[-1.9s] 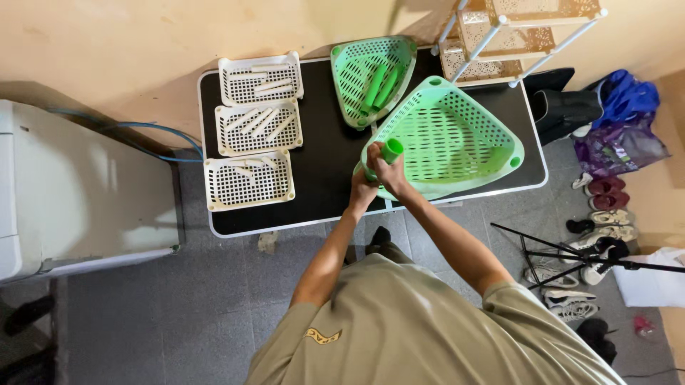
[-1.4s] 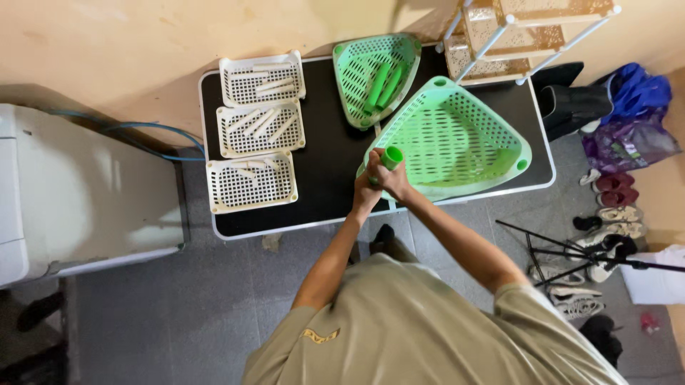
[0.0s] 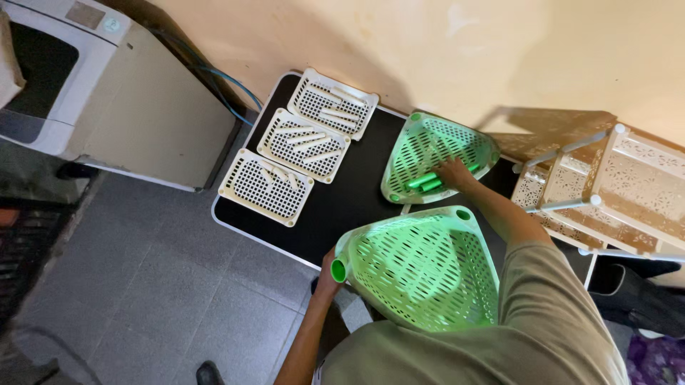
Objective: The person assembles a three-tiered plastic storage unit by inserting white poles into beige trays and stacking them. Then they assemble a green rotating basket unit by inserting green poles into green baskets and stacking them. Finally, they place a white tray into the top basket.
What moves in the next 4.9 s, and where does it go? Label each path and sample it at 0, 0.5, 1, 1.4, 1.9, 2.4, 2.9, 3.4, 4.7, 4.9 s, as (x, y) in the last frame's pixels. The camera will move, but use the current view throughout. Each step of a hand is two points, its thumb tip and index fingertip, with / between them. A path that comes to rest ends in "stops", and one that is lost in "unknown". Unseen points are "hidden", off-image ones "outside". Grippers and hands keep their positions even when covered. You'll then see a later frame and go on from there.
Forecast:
green two-tier basket rack: (420, 269) (434, 349) (456, 358) (456, 358) (456, 358) (435, 289) (435, 282) (434, 275) (366, 253) (362, 253)
green plastic pole: (339, 271) (354, 311) (364, 316) (364, 316) (364, 316) (353, 255) (353, 240) (359, 229) (311, 171) (309, 169)
green plastic pole: (423, 180) (548, 214) outside outside outside outside outside outside (360, 346) (356, 343)
green plastic pole: (432, 185) (535, 250) outside outside outside outside outside outside (468, 229) (463, 233)
left hand: (352, 257)/(352, 242) (354, 275)/(352, 251) (377, 313)/(379, 313) outside outside (463, 345)/(489, 333) (457, 339)/(481, 333) (443, 331)/(475, 330) (346, 315)/(355, 311) (340, 315)/(350, 311)
right hand: (439, 179)/(430, 166) (518, 196)/(509, 197) outside outside outside (520, 384)/(522, 365) outside/(498, 364) (496, 378)/(496, 353) (458, 199)/(472, 195) (450, 205)/(465, 201)

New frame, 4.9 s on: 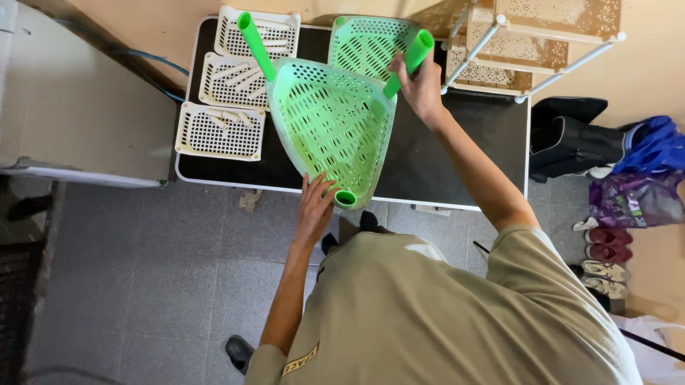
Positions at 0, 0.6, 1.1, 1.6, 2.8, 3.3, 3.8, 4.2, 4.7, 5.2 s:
green two-tier basket rack: (332, 128) (332, 131) (352, 162) (455, 122) (464, 124) (463, 114) (463, 118) (466, 116) (450, 134) (394, 148)
green plastic pole: (256, 46) (261, 44) (326, 48) (532, 54) (530, 53) (523, 58) (527, 61) (535, 58) (552, 64) (507, 113)
green plastic pole: (346, 198) (340, 201) (311, 215) (384, 87) (396, 105) (389, 101) (389, 102) (390, 103) (379, 99) (327, 73)
green plastic pole: (409, 63) (402, 72) (447, 129) (526, 169) (531, 174) (532, 160) (537, 159) (537, 164) (495, 188) (387, 204)
left hand: (331, 201)/(338, 192) (325, 203)/(331, 192) (310, 209)/(313, 189) (360, 134)/(367, 118) (398, 110)/(402, 108) (388, 160)/(377, 152) (476, 167)/(473, 162) (477, 168)/(473, 161) (456, 181)/(456, 179) (363, 183)/(371, 182)
right hand: (398, 60)/(409, 50) (392, 79)/(393, 61) (413, 155)/(411, 149) (487, 168)/(494, 168) (492, 169)/(498, 168) (497, 161)/(525, 148) (517, 150)/(512, 163) (522, 152)/(515, 167) (594, 128)/(584, 104) (489, 105)/(479, 124)

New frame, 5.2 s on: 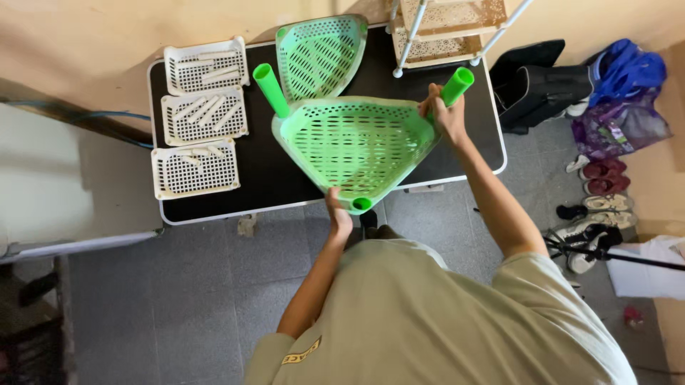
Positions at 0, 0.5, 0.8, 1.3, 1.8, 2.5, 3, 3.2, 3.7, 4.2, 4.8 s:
green two-tier basket rack: (355, 148) (347, 150) (338, 153) (293, 174) (272, 204) (273, 166) (309, 129) (314, 120) (325, 110) (327, 118) (314, 123)
green triangular basket: (319, 57) (319, 57) (319, 57) (319, 57) (309, 58) outside outside outside outside (317, 24) (323, 10)
green plastic pole: (453, 90) (443, 98) (422, 97) (366, 109) (333, 134) (342, 97) (384, 79) (389, 68) hidden hidden (389, 66)
green plastic pole: (272, 90) (265, 88) (245, 102) (184, 154) (154, 199) (153, 131) (220, 63) (230, 47) (242, 36) (244, 51) (230, 40)
green plastic pole: (362, 204) (343, 204) (330, 218) (308, 253) (289, 285) (268, 235) (311, 162) (319, 146) (331, 135) (335, 137) (309, 117)
left hand: (336, 189)/(343, 186) (325, 191)/(329, 179) (316, 191)/(324, 182) (285, 225)/(288, 213) (288, 250)/(272, 246) (257, 211)/(262, 198) (288, 155)/(293, 147) (293, 143)/(299, 134) (299, 132)/(307, 135) (300, 137)/(305, 139) (324, 118)/(313, 101)
right hand: (433, 87)/(429, 106) (420, 97)/(422, 115) (435, 102)/(426, 77) (329, 74)/(335, 96) (318, 70)/(324, 71) outside outside outside outside outside outside

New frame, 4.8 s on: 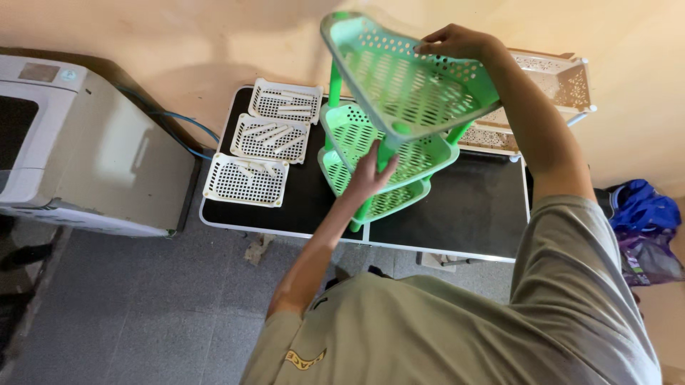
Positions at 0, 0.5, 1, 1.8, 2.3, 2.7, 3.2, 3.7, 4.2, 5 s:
green two-tier basket rack: (383, 163) (386, 169) (381, 172) (383, 172) (385, 177) (380, 170) (406, 185) (413, 190) (436, 175) (395, 181)
green triangular basket: (409, 80) (417, 61) (423, 65) (418, 77) (420, 86) (389, 75) (368, 90) (393, 86) (400, 77) (409, 85)
green plastic pole: (459, 132) (472, 146) (467, 147) (468, 149) (463, 160) (455, 146) (431, 132) (412, 133) (395, 146) (337, 174)
green plastic pole: (335, 83) (356, 84) (352, 80) (349, 88) (347, 79) (345, 72) (387, 91) (432, 111) (453, 86) (477, 99)
green plastic pole: (384, 155) (381, 129) (374, 133) (376, 129) (362, 140) (321, 151) (325, 157) (354, 159) hidden hidden
left hand: (397, 158)/(388, 144) (391, 139)/(384, 132) (384, 140)/(381, 135) (374, 111)/(375, 146) (356, 110)/(359, 124) (294, 103)/(315, 111) (300, 91)/(288, 82) (406, 102)/(398, 95) (397, 127)/(381, 113) (346, 136)/(342, 115)
right hand: (417, 51)/(418, 50) (426, 46)/(429, 45) (433, 49)/(436, 47) (432, 62)/(441, 54) (436, 56)/(431, 67) (485, 119)/(456, 111) (424, 132)/(426, 140) (400, 138)/(409, 140) (382, 147)/(397, 135) (460, 112)/(458, 111)

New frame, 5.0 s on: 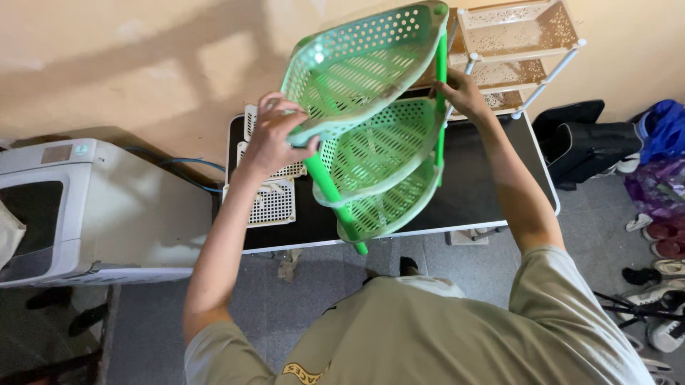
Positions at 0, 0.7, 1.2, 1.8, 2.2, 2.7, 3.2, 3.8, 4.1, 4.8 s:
green two-tier basket rack: (380, 169) (387, 166) (385, 176) (376, 154) (372, 149) (362, 114) (361, 113) (363, 115) (373, 108) (373, 108)
green triangular basket: (362, 73) (331, 68) (339, 73) (363, 77) (368, 71) (360, 45) (360, 45) (359, 45) (368, 55) (368, 55)
green plastic pole: (321, 176) (283, 129) (291, 139) (287, 143) (295, 135) (291, 93) (292, 96) (290, 96) (307, 91) (307, 91)
green plastic pole: (441, 66) (412, 95) (413, 111) (462, 106) (453, 97) (439, 57) (436, 58) (434, 66) (447, 67) (447, 67)
white perforated tray: (264, 203) (264, 203) (264, 203) (264, 203) (264, 203) (264, 203) (264, 203) (264, 203) (264, 203) (234, 206)
left hand: (315, 139)/(304, 120) (394, 82)/(377, 25) (421, 98)/(408, 40) (223, 94)/(222, 73) (297, 120)/(273, 95) (294, 85)/(273, 61) (296, 87)/(276, 63) (298, 88)/(268, 64) (275, 144)/(259, 126) (226, 213)/(204, 207)
right hand: (433, 82)/(432, 81) (406, 123)/(420, 117) (404, 132)/(421, 127) (449, 113)/(450, 116) (443, 98)/(443, 99) (427, 62)/(429, 55) (422, 58)/(429, 49) (419, 75)/(436, 59) (407, 136)/(416, 118) (291, 219)/(308, 218)

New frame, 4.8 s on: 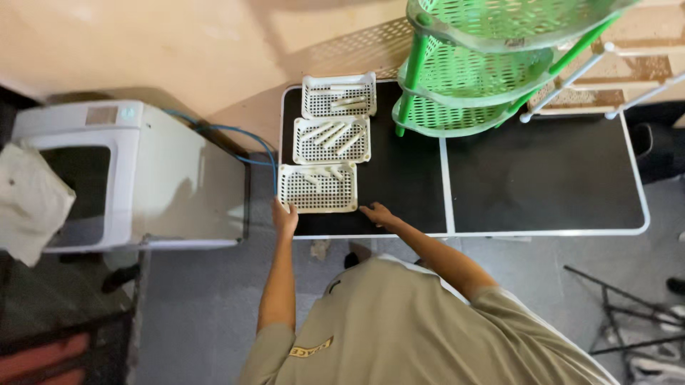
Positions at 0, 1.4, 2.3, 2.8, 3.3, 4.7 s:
white perforated tray: (317, 188) (456, 205) (509, 209) (507, 204) (533, 175) (519, 191)
short white peg: (312, 180) (419, 203) (453, 201) (512, 221) (536, 199) (523, 208)
short white pegs: (330, 172) (445, 188) (477, 189) (476, 187) (483, 151) (484, 171)
left hand: (294, 191)/(271, 181) (400, 215)/(400, 203) (432, 218)/(425, 202) (434, 212)/(426, 207) (405, 185)/(396, 168) (469, 183)/(471, 166)
right hand: (356, 203)/(369, 203) (472, 211)/(479, 213) (447, 204)/(446, 191) (500, 212)/(505, 209) (543, 188)/(525, 187) (511, 206)/(514, 209)

